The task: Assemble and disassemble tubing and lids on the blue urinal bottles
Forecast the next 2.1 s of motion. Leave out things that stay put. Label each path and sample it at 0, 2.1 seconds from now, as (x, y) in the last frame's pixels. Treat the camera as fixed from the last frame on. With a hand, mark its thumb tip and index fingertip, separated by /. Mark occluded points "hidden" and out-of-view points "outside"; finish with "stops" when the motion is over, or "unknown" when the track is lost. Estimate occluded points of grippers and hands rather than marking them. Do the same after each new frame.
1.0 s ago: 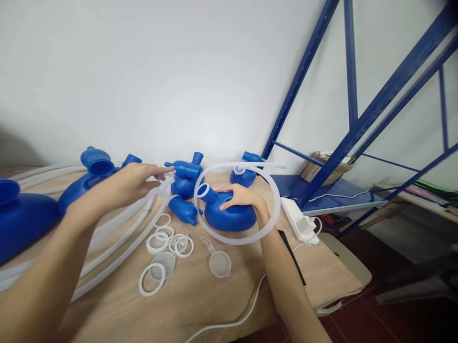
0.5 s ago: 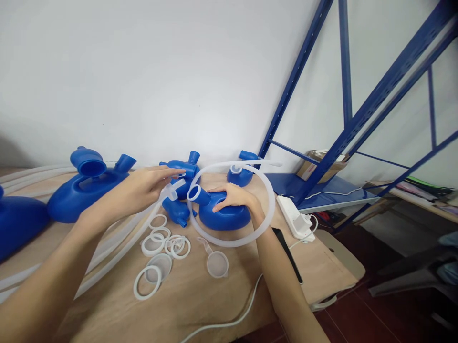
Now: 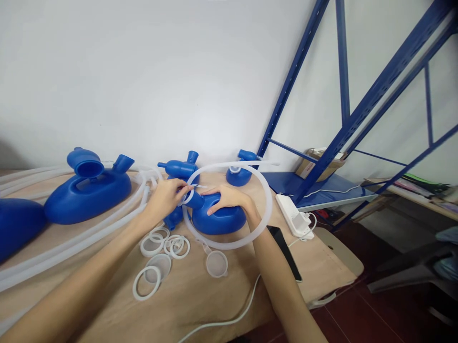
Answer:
translucent corrugated tube: (100, 243) (116, 250)
left hand: (192, 184)/(191, 190) (205, 196)/(207, 192)
right hand: (207, 215)/(199, 197) (204, 199)/(200, 193)

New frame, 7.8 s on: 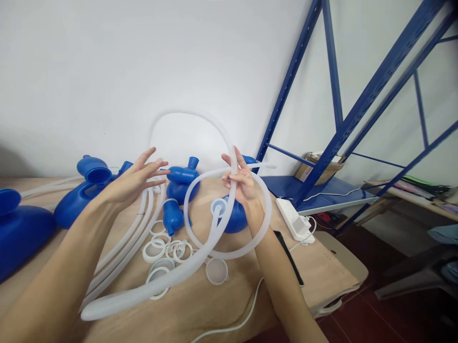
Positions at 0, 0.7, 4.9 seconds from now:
translucent corrugated tube: (182, 272) (214, 263) (242, 288)
blue funnel attachment with white rim: (172, 216) (172, 216) (170, 168)
left hand: (165, 157)/(158, 147) (150, 158)/(143, 154) (155, 156)/(156, 155)
right hand: (226, 176)/(227, 147) (243, 171)/(239, 152) (219, 187)/(208, 176)

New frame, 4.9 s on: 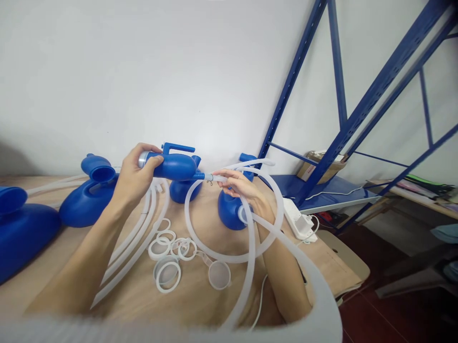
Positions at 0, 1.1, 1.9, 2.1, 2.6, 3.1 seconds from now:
translucent corrugated tube: (247, 286) (221, 259) (310, 287) (307, 291) (299, 288) (306, 290)
blue funnel attachment with white rim: (174, 167) (193, 179) (187, 171) stops
left hand: (159, 155)/(160, 154) (201, 191)/(183, 175) (192, 172)/(170, 158) (190, 172)/(170, 159) (192, 174)/(170, 161) (189, 172)/(171, 158)

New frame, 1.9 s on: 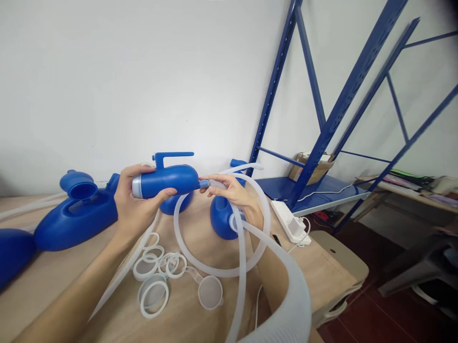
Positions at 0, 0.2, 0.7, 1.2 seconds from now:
translucent corrugated tube: (297, 295) (295, 300) (288, 298) (295, 299)

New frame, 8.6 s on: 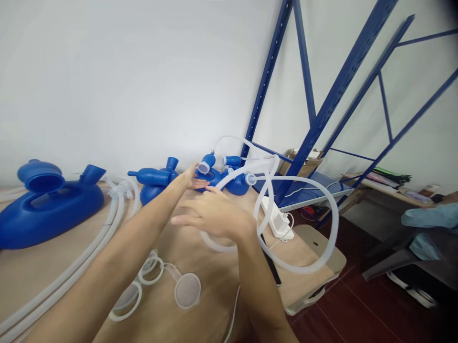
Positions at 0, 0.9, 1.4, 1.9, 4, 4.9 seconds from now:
blue urinal bottle: (209, 179) (178, 187) stops
blue urinal bottle: (154, 192) (154, 192) (153, 196) (164, 205) (171, 224) (175, 221)
blue funnel attachment: (153, 177) (153, 177) (150, 178) (176, 188) (194, 196) (188, 178)
white plastic ring: (151, 271) (146, 269) (144, 263) (140, 252) (129, 203) (139, 207)
left hand: (207, 165)/(208, 173) (146, 284)/(163, 267) (148, 275)/(155, 269) (147, 262)/(150, 259) (144, 200)/(144, 201) (153, 211)/(156, 193)
right hand: (167, 222)/(180, 224) (167, 226)/(167, 207) (148, 188)/(160, 167) (182, 193)/(180, 179) (188, 203)/(203, 182) (180, 184)/(200, 166)

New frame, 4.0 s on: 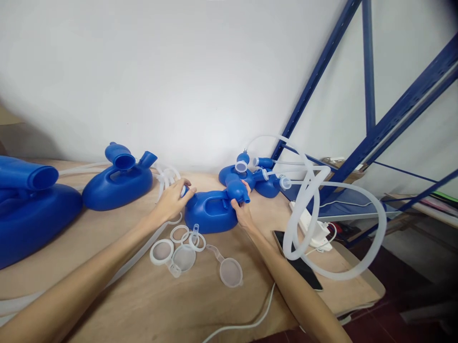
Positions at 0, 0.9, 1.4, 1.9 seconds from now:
blue urinal bottle: (211, 213) (214, 211) (216, 204) (216, 204)
blue funnel attachment: (237, 191) (231, 173) (248, 152) (241, 162)
white plastic ring: (180, 233) (180, 233) (181, 233) (188, 206)
left hand: (194, 187)/(191, 188) (200, 199)/(200, 183) (175, 241)/(184, 230) (192, 216)/(199, 205)
right hand: (231, 197)/(241, 179) (225, 178)/(239, 164) (260, 152)/(253, 140) (253, 166)/(241, 148)

